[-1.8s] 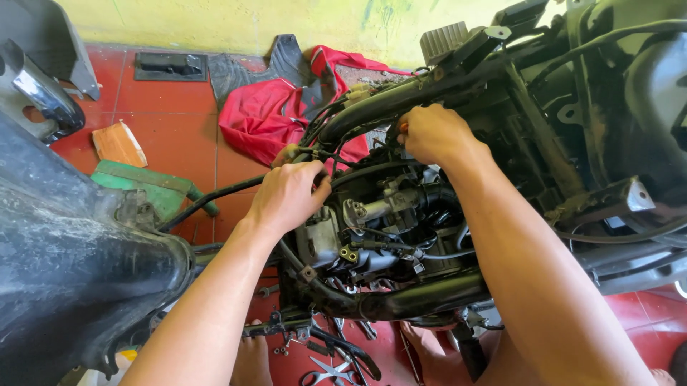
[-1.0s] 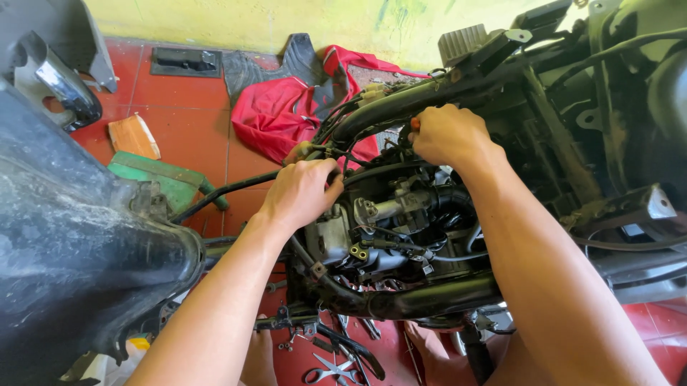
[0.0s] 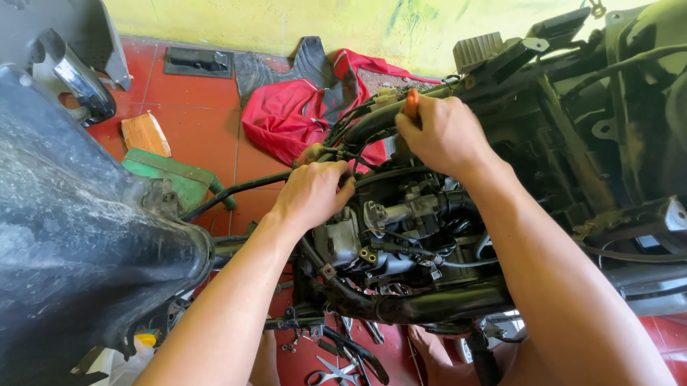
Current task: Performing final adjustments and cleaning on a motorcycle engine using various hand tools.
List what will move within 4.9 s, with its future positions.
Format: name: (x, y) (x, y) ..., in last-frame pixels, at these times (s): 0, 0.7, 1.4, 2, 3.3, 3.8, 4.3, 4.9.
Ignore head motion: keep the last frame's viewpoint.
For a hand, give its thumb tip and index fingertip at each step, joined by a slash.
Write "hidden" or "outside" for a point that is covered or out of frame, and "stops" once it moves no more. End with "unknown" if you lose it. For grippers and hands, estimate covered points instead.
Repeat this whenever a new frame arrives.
orange-handled paintbrush: (411, 107) (362, 159) (353, 199) (357, 173) (360, 167) (356, 175) (353, 202) (362, 158)
left hand: (349, 180)/(347, 180) (341, 168)/(342, 163) (334, 156)/(338, 160) stops
right hand: (399, 117)/(413, 132) (349, 170)/(351, 183) (348, 201)/(354, 214) (347, 183)/(352, 195) (349, 179)/(361, 187) (346, 186)/(368, 192) (344, 213)/(366, 208) (346, 169)/(372, 168)

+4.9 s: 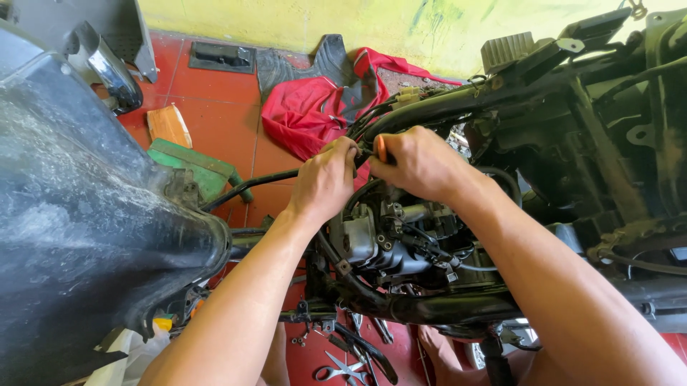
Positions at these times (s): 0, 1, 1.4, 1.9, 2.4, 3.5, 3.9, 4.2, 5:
orange-handled paintbrush: (382, 155) (407, 159) (429, 111) (540, 220) (512, 243) (519, 223) (525, 224) stops
left hand: (351, 152)/(354, 157) (355, 155)/(357, 155) (401, 236)/(375, 231) (427, 254)/(412, 232) (441, 231)/(416, 228) (427, 232)/(397, 234) (434, 233)/(405, 234) (432, 237)/(406, 233) (427, 224)/(411, 231)
right hand: (366, 166)/(392, 166) (396, 164)/(418, 181) (414, 125)/(429, 130) (536, 221)/(534, 212) (503, 243)/(505, 261) (518, 221)/(518, 225) (519, 221)/(517, 239) (519, 222)/(516, 232) (517, 225)/(518, 227)

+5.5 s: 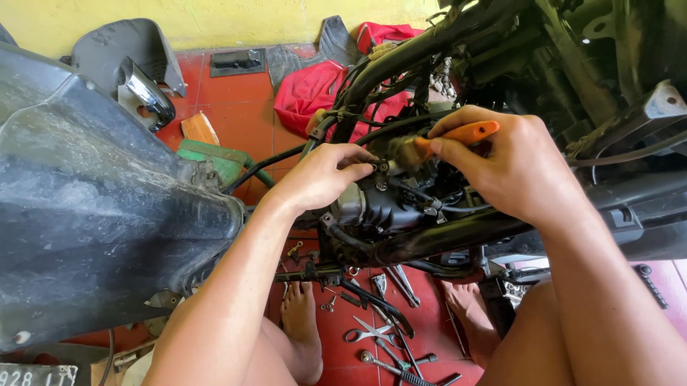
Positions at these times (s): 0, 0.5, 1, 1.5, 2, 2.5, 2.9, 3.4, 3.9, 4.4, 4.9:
orange-handled paintbrush: (440, 142) (415, 174) (453, 152) (464, 129) (464, 128) (465, 128) (462, 130) (460, 132) (458, 134) (457, 135) (450, 137)
left hand: (371, 167)/(376, 166) (363, 163)/(376, 165) (365, 162)/(374, 167) (392, 175)/(386, 172) (361, 178)/(399, 161) (377, 189)/(396, 167) (378, 192)/(386, 150) (382, 194)/(383, 158) (389, 169)/(398, 144) (383, 170)/(387, 151) (381, 168)/(390, 150)
right hand: (436, 144)/(436, 142) (420, 185)/(410, 176) (433, 147)/(446, 170) (442, 134)/(451, 132) (442, 131)/(448, 131) (442, 131)/(448, 131) (440, 133)/(445, 134) (440, 136)/(443, 134) (438, 137)/(440, 136) (438, 138)/(440, 136) (432, 141)/(433, 141)

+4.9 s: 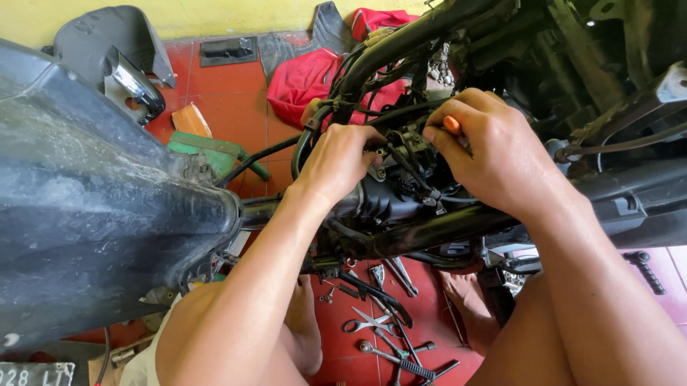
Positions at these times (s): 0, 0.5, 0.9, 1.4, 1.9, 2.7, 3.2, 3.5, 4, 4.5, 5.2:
orange-handled paintbrush: (450, 127) (394, 149) (384, 139) (371, 129) (368, 131) (410, 124) (449, 117) (383, 93) (453, 77) (367, 80) (392, 95)
left hand: (378, 159)/(386, 141) (376, 165)/(379, 146) (370, 162)/(372, 146) (370, 161)/(373, 145) (372, 158)/(374, 143) (346, 163)/(361, 156) (379, 170)/(374, 141) (378, 164)/(373, 143) (398, 153)/(408, 119) (292, 70)/(351, 75) (374, 166)/(371, 142)
right hand: (431, 131)/(432, 130) (394, 160)/(395, 144) (390, 153)/(398, 146) (386, 156)/(391, 145) (387, 156)/(394, 138) (381, 141)/(394, 129) (395, 59)/(414, 89) (368, 89)/(361, 79) (445, 19)/(434, 9) (380, 109)/(371, 86) (383, 103)/(396, 83)

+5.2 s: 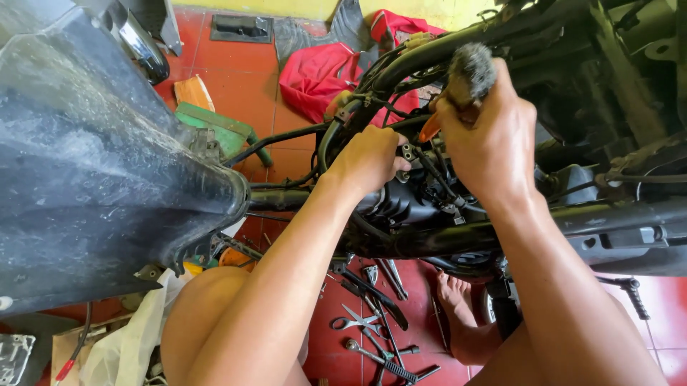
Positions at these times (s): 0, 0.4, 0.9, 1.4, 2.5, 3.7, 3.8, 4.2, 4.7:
orange-handled paintbrush: (456, 96) (463, 94) (443, 110) (469, 82) (376, 359) (410, 322) stops
left hand: (406, 165)/(404, 141) (405, 165)/(404, 139) (406, 166)/(402, 140) (407, 166)/(401, 152) (369, 165)/(371, 139) (353, 216)/(354, 189) (343, 216)/(344, 188) (311, 217)/(312, 184) (319, 261)/(315, 263)
right hand: (446, 103)/(464, 85) (449, 99)/(472, 81) (433, 116)/(452, 95) (461, 86)/(481, 68) (410, 368)/(396, 358) (330, 308)/(320, 290) (323, 309)/(314, 294) (327, 304)/(318, 293) (312, 302)/(319, 301)

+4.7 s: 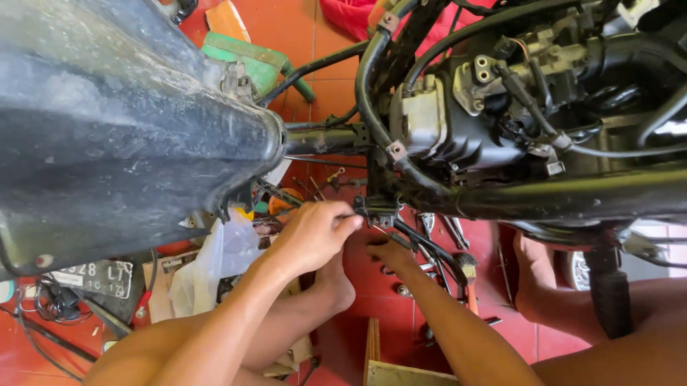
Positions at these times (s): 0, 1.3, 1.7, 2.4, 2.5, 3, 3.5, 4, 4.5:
long silver wrench: (454, 232) (454, 232) (454, 232) hidden hidden hidden hidden hidden outside
small metal bolts: hidden hidden hidden hidden hidden (455, 111) (522, 15) (475, 22) (460, 46)
left hand: (358, 222)/(355, 222) (361, 275)/(359, 284) (370, 278)/(365, 287) (416, 304)/(415, 316) (441, 313)/(455, 336) (488, 6)/outside outside outside outside
right hand: (358, 253)/(367, 251) (421, 307)/(428, 297) (425, 275)/(431, 272) (410, 255)/(422, 243) (404, 252)/(421, 243) (393, 248)/(411, 225) (392, 264)/(392, 248) (391, 284)/(399, 280) unknown

